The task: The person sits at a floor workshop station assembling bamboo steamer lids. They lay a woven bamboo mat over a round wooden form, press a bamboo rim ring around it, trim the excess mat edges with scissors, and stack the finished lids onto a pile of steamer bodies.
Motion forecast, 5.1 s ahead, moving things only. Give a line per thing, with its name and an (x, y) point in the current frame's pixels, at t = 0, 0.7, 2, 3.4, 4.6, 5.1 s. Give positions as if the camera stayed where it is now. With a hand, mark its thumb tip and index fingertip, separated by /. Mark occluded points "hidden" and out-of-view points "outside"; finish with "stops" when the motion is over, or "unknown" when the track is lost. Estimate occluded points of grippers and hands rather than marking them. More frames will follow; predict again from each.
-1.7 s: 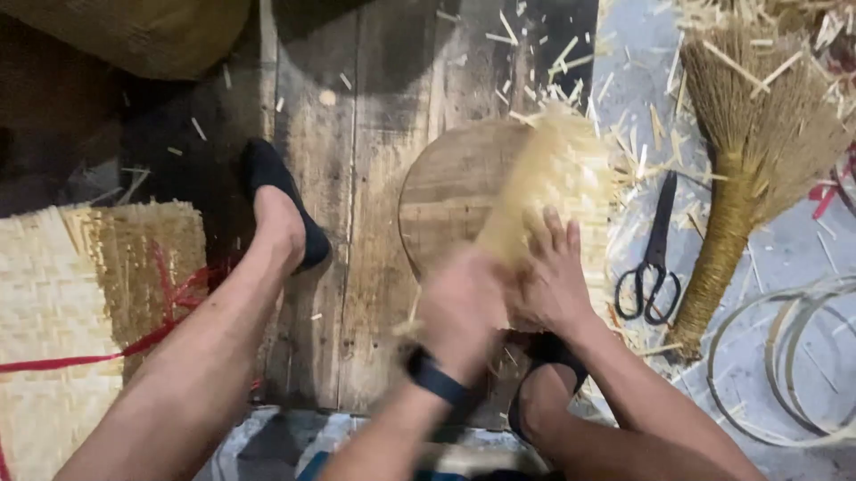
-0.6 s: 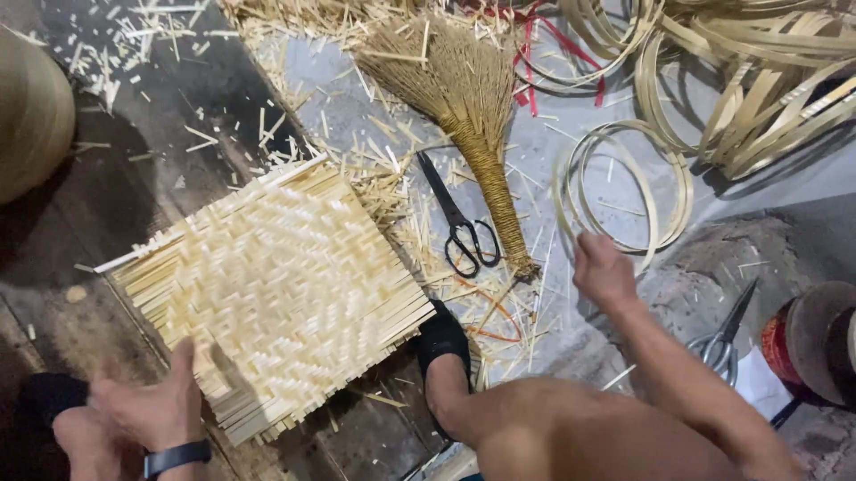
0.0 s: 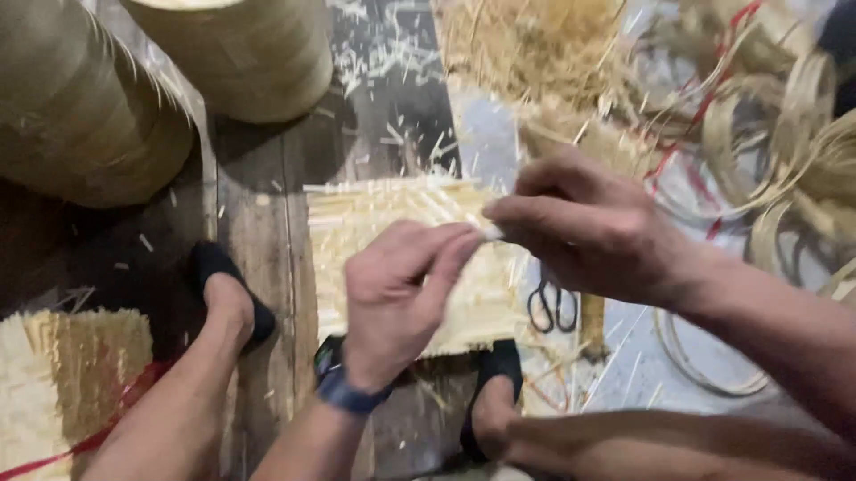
bamboo rim ring: (492, 235) (443, 356) (389, 268) (388, 278) (404, 256) (410, 237)
left hand: (461, 251)/(447, 215) (338, 228)/(370, 279) (298, 283)/(293, 279) (314, 291)/(311, 290) (376, 181)/(377, 179) (383, 177)/(374, 191)
right hand: (501, 238)/(497, 219) (429, 235)/(436, 208) (464, 243)/(469, 231) (466, 254)/(471, 250) (377, 281)/(374, 274) (404, 171)/(405, 183)

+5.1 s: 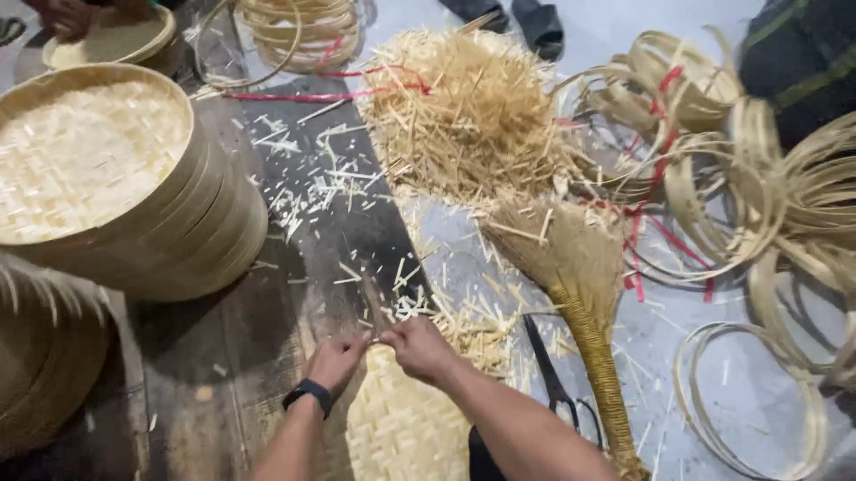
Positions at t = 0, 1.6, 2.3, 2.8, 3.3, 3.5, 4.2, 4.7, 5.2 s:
woven bamboo mat: (408, 421) (408, 421) (365, 426) (420, 448) (402, 474) (403, 454) (404, 459) (405, 466) (413, 464)
bamboo rim ring: (408, 417) outside (370, 436) (424, 452) (404, 478) (403, 460) (396, 467) (397, 474) (408, 469)
round wooden form: hidden hidden (375, 437) (419, 444) (400, 474) (403, 454) (402, 461) (401, 468) (412, 465)
black scissors: (558, 394) (558, 394) (558, 394) (558, 394) (554, 421) (567, 419) (502, 401) (476, 386) (484, 380)
left hand: (366, 340)/(359, 354) outside unknown
right hand: (386, 339)/(390, 348) (557, 394)/(570, 386) (514, 343)/(473, 345) (528, 397)/(527, 388) (558, 452)/(576, 421) (565, 449)/(569, 448) (514, 426)/(539, 407) (504, 403)/(522, 382) (509, 392)/(529, 379)

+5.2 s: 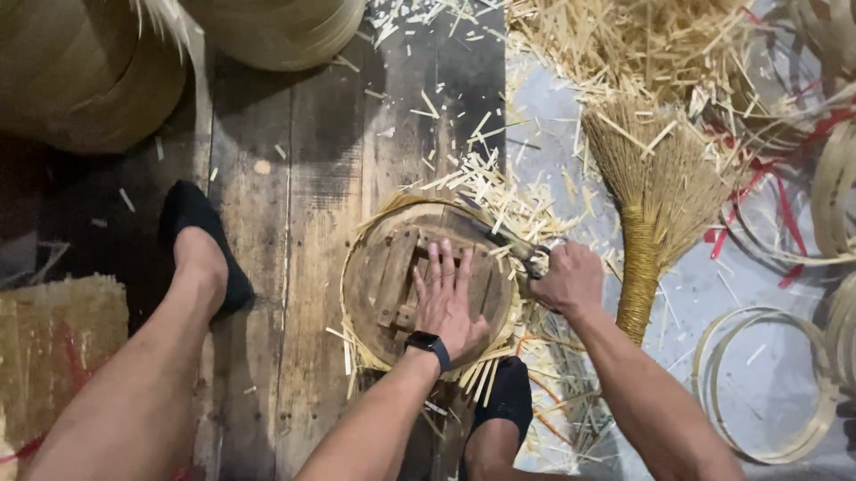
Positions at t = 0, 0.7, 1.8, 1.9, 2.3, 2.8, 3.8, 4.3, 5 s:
woven bamboo mat: (431, 283) (422, 297) (432, 295) (432, 298) (423, 303) (424, 302) (425, 303) (422, 300) (423, 310)
bamboo rim ring: (431, 283) (422, 297) (432, 295) (432, 298) (423, 303) (424, 302) (425, 303) (422, 300) (423, 310)
round wooden form: (429, 283) (418, 297) (429, 296) (429, 298) (421, 303) (421, 306) (422, 305) (419, 302) (421, 310)
black scissors: (522, 250) (538, 269) (523, 249) (512, 241) (527, 252) (518, 258) stops
left hand: (477, 324)/(463, 249) (491, 305)/(433, 265) (472, 356)/(456, 286) (470, 356)/(454, 287) (435, 376)/(449, 306) (479, 308)/(425, 256) (445, 361)/(463, 282) (480, 313)/(424, 271) (465, 353)/(441, 287)
right hand: (538, 271)/(563, 269) (551, 285)/(570, 282) (531, 271)/(564, 266) (528, 268)/(559, 261) (542, 268)/(572, 262) (528, 277)/(554, 268) (526, 267)/(557, 257) (525, 274)/(555, 264) (537, 273)/(558, 273)

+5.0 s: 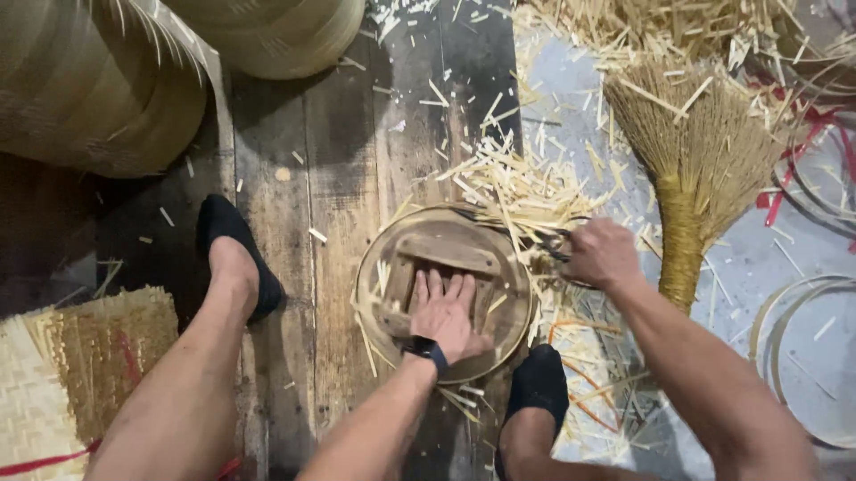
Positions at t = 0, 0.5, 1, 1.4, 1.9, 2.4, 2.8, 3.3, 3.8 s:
woven bamboo mat: (444, 294) (446, 296) (453, 313) (448, 288) (453, 285) (427, 306) (437, 301) (448, 260) (429, 264)
bamboo rim ring: (444, 294) (446, 296) (453, 313) (448, 288) (453, 285) (427, 306) (437, 301) (448, 260) (445, 263)
round wooden form: (444, 294) (446, 296) (456, 311) (450, 289) (455, 286) (427, 307) (437, 301) (448, 259) (455, 262)
black scissors: (538, 234) (538, 229) (619, 242) stops
left hand: (490, 335)/(464, 269) (468, 357)/(472, 287) (490, 220)/(479, 220) (510, 218)/(485, 213) (473, 205)/(455, 208) (388, 234)/(379, 234) (359, 282)/(358, 279) (428, 340)/(417, 335) (423, 323)/(408, 304)
right hand: (565, 251)/(588, 249) (563, 243)/(585, 238) (596, 282)/(622, 262) (530, 276)/(531, 282) (522, 288)/(529, 295) (508, 321)/(512, 323) (520, 305)/(521, 310) (525, 299)/(529, 301) (474, 275)/(479, 255)

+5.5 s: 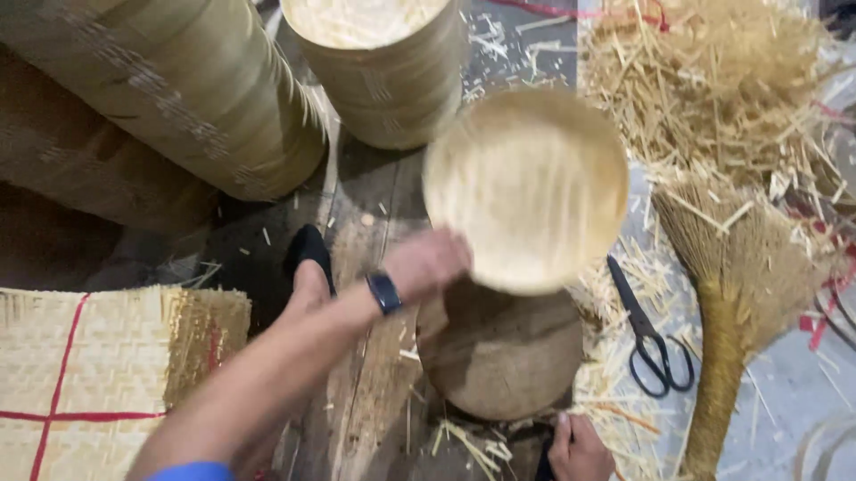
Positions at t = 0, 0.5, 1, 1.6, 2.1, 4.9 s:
woven bamboo mat: (526, 190) outside (344, 5) hidden hidden hidden
bamboo rim ring: (526, 190) outside (344, 5) hidden hidden hidden
black scissors: (643, 330) (643, 330) (640, 300) (644, 260) (414, 202) (623, 368)
red plastic string: (51, 417) (51, 417) (51, 417) (41, 438) (33, 478) (292, 445)
left hand: (455, 261)/(467, 253) (360, 41)/(383, 18) (362, 72)/(362, 39) (91, 408)/(56, 421) (101, 453)/(105, 449) (276, 405)/(236, 400)

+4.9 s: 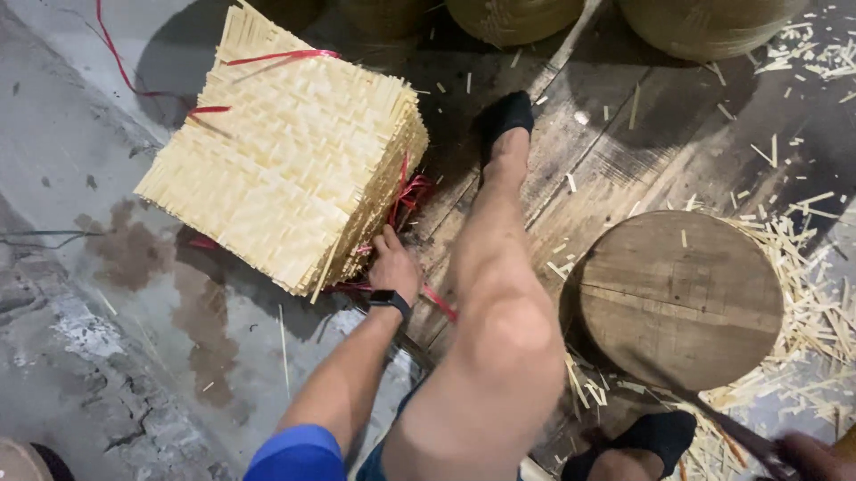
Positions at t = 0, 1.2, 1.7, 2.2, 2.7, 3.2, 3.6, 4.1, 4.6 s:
black scissors: (736, 430) hidden hidden (800, 475) (788, 470) stops
red plastic string: (428, 294) (429, 248) (429, 248) (429, 248) (429, 248) (429, 248) (429, 248) hidden hidden
woven bamboo mat: (278, 150) (284, 133) (285, 41) outside (667, 310) (648, 309) (733, 323) (652, 301) (585, 278)
left hand: (413, 251)/(385, 225) (363, 199)/(323, 162) (257, 120)/(256, 122) (301, 91)/(299, 98) (616, 379)/(629, 364) (580, 261)/(567, 255) (662, 340)/(661, 337) (570, 257)/(556, 251) (557, 252)/(532, 223)

